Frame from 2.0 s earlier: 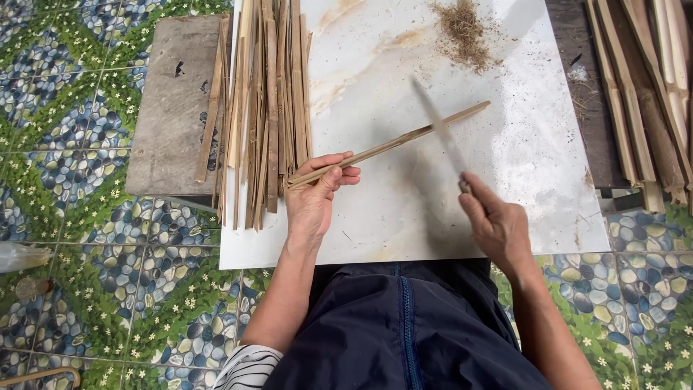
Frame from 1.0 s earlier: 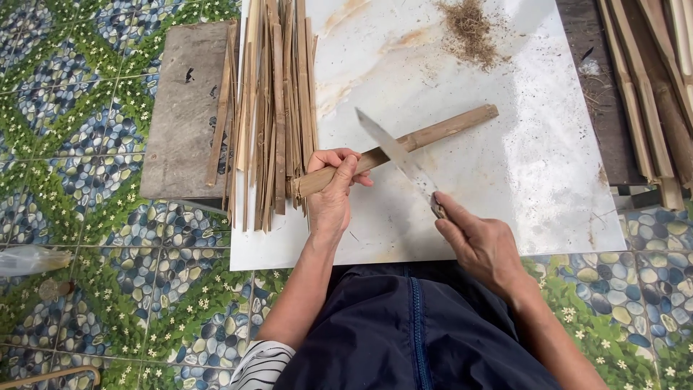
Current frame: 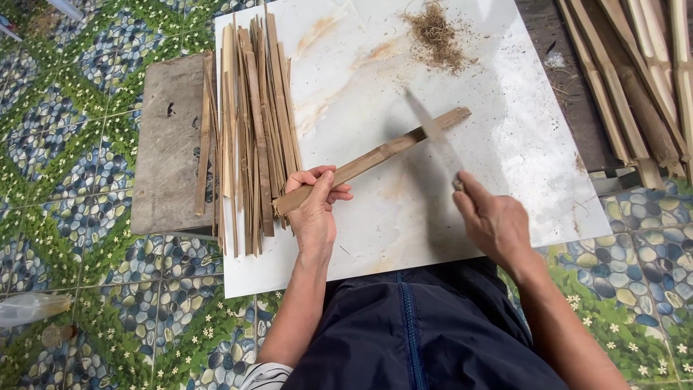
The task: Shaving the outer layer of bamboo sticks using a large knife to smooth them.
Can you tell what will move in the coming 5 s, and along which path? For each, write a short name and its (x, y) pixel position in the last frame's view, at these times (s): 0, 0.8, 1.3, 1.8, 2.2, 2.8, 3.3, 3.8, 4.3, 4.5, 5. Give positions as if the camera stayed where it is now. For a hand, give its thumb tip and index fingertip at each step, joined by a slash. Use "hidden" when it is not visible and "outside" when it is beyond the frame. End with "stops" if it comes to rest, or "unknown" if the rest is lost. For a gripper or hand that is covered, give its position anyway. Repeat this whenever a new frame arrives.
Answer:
large knife: (446, 154) (416, 171) (449, 155) (451, 155) (416, 168) (461, 145) (423, 157) (414, 167) (464, 141) (415, 163) (462, 142)
left hand: (328, 173)/(311, 184) (303, 168)/(304, 183) (316, 173)/(304, 183) (321, 174)/(311, 174) (326, 176)/(315, 171) (328, 177)/(318, 169) (330, 178)/(321, 168) (330, 182)/(321, 171) (330, 183)/(323, 173) (331, 184)/(324, 175) (334, 187)/(323, 183)
right hand: (459, 191)/(462, 177) (434, 213)/(433, 190) (462, 191)/(463, 180) (463, 191)/(463, 180) (441, 202)/(442, 186) (469, 181)/(472, 168) (440, 196)/(440, 180) (435, 204)/(432, 184) (475, 181)/(476, 166) (438, 209)/(436, 185) (472, 183)/(473, 168)

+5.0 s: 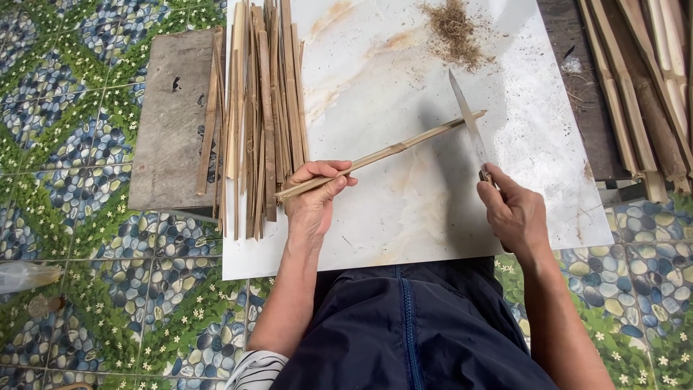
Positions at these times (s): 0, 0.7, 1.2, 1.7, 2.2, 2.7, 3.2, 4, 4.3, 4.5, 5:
split bamboo stick: (381, 154) (377, 155) (380, 151) (373, 151) (365, 149) (365, 150) (365, 151) stops
large knife: (478, 143) (464, 152) (461, 148) (422, 162) (464, 138) (433, 151) (436, 148) (460, 128) (453, 124) (431, 135) (455, 126)
left hand: (345, 177)/(335, 173) (348, 182)/(322, 172) (344, 174)/(332, 168) (330, 166)/(325, 166) (321, 162)/(316, 163) (323, 161)/(316, 162) (323, 162)/(317, 164) (319, 167)/(313, 170) stops
right hand: (485, 185)/(486, 169) (475, 192)/(475, 177) (471, 186)/(472, 171) (440, 205)/(440, 184) (469, 177)/(474, 166) (442, 189)/(446, 176) (450, 186)/(451, 174) (468, 163)/(469, 150) (461, 163)/(464, 148) (444, 176)/(446, 158) (461, 163)/(465, 151)

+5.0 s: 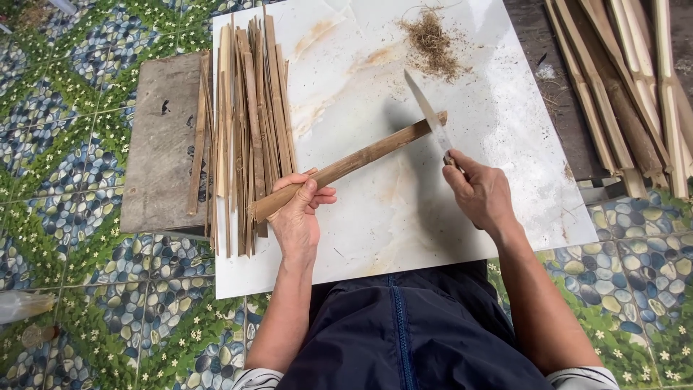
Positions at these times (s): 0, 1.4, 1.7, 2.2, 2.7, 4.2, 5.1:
split bamboo stick: (350, 164) (350, 164) (351, 165) (341, 184) (318, 202) (293, 193) (316, 199)
large knife: (439, 131) (434, 136) (451, 134) (405, 143) (417, 150) (461, 154) (406, 163)
left hand: (310, 178)/(303, 182) (312, 179)/(304, 181) (313, 180)/(305, 181) (372, 167)/(358, 149) (361, 181)/(358, 175) (326, 189)/(318, 180) (365, 180)/(362, 184)
right hand: (447, 166)/(450, 154) (443, 170)/(446, 158) (462, 165)/(462, 156) (417, 181)/(421, 162) (428, 192)/(430, 171) (478, 191)/(447, 180) (416, 200)/(414, 194)

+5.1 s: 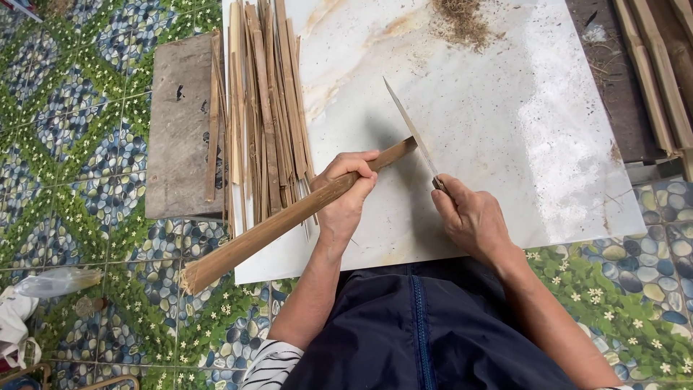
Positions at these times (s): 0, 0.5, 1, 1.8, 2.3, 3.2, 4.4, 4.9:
split bamboo stick: (322, 197) (318, 195) (316, 197) (314, 196) (317, 197) (311, 197) (308, 188) (304, 185)
large knife: (422, 151) (397, 155) (414, 152) (397, 153) (423, 149) (416, 150) (398, 149) (421, 153)
left hand: (375, 174)/(370, 179) (372, 172)/(366, 177) (371, 173)/(365, 179) (372, 174)/(365, 177) (374, 175)/(369, 180) (368, 174)/(365, 181) (367, 169)/(362, 174) (361, 168)/(350, 171)
right hand: (433, 193)/(432, 184) (412, 201)/(408, 187) (423, 195)/(423, 185) (413, 196)/(410, 187) (431, 188)/(431, 186) (423, 193)/(424, 190) (412, 194)/(413, 189) (427, 190)/(432, 195)

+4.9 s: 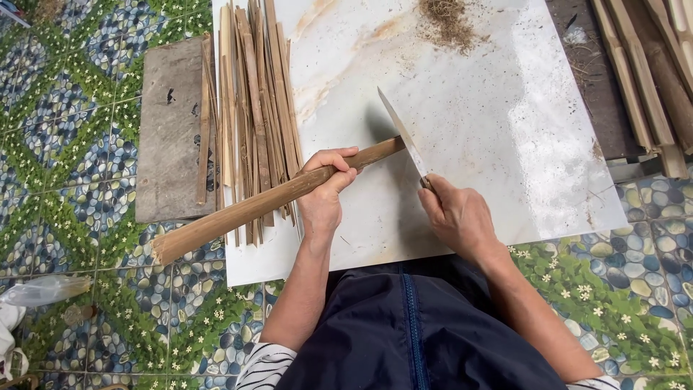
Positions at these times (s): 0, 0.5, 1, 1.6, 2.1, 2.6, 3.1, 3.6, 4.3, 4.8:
split bamboo stick: (299, 187) (294, 183) (297, 189) (297, 187) (295, 189) (296, 190) (290, 186) (285, 192) (287, 193) (294, 207)
large knife: (414, 155) (387, 164) (409, 155) (394, 155) (371, 164) (410, 155) (376, 172) (393, 157) (408, 154) (412, 154)
left hand: (355, 170)/(344, 173) (349, 169)/(336, 169) (355, 171)/(342, 172) (352, 169)/(339, 171) (352, 171)/(339, 171) (352, 171)/(338, 173) (346, 166)/(331, 166) (339, 170)/(322, 171) (344, 169)/(326, 171) (340, 206)/(317, 170)
right hand: (420, 191)/(425, 196) (400, 207)/(401, 200) (419, 193)/(425, 197) (406, 198)/(410, 194) (388, 206)/(390, 208) (419, 194)/(422, 188) (391, 216)/(393, 208) (401, 198)/(407, 197) (416, 194)/(422, 196) (420, 192)/(426, 190)

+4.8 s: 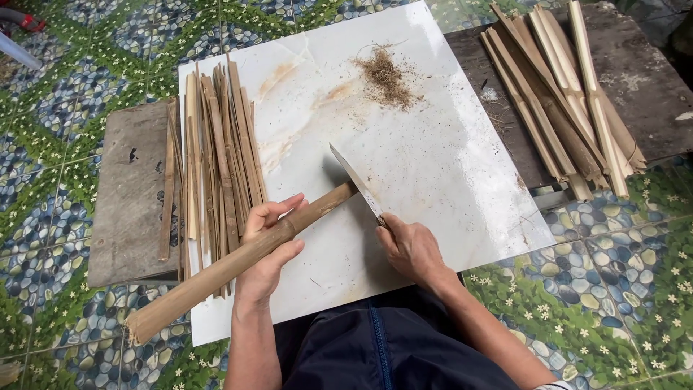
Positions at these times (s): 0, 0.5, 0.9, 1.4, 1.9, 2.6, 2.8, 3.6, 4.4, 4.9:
split bamboo stick: (262, 246) (286, 233) (292, 228) (291, 232) (290, 229) (281, 237) (277, 244) (280, 244) (283, 234) (283, 234)
large knife: (367, 196) (349, 209) (353, 210) (386, 195) (361, 211) (356, 210) (377, 196) (382, 193) (370, 200) (368, 206)
left hand: (307, 243)/(284, 211) (312, 228)/(301, 222) (318, 225)/(307, 220) (317, 228)/(306, 223) (317, 225)/(303, 215) (316, 230)/(303, 222) (317, 232)/(304, 224) (321, 234)/(313, 230) (319, 228)/(307, 224) (318, 226)/(306, 220)
right hand: (377, 229)/(382, 228) (374, 246)/(374, 247) (375, 247)/(378, 246) (398, 227)/(401, 237) (380, 245)/(382, 253) (377, 246)/(381, 257) (392, 231)/(398, 245) (398, 224)/(400, 238) (390, 234)/(393, 248) (385, 243)/(389, 257)

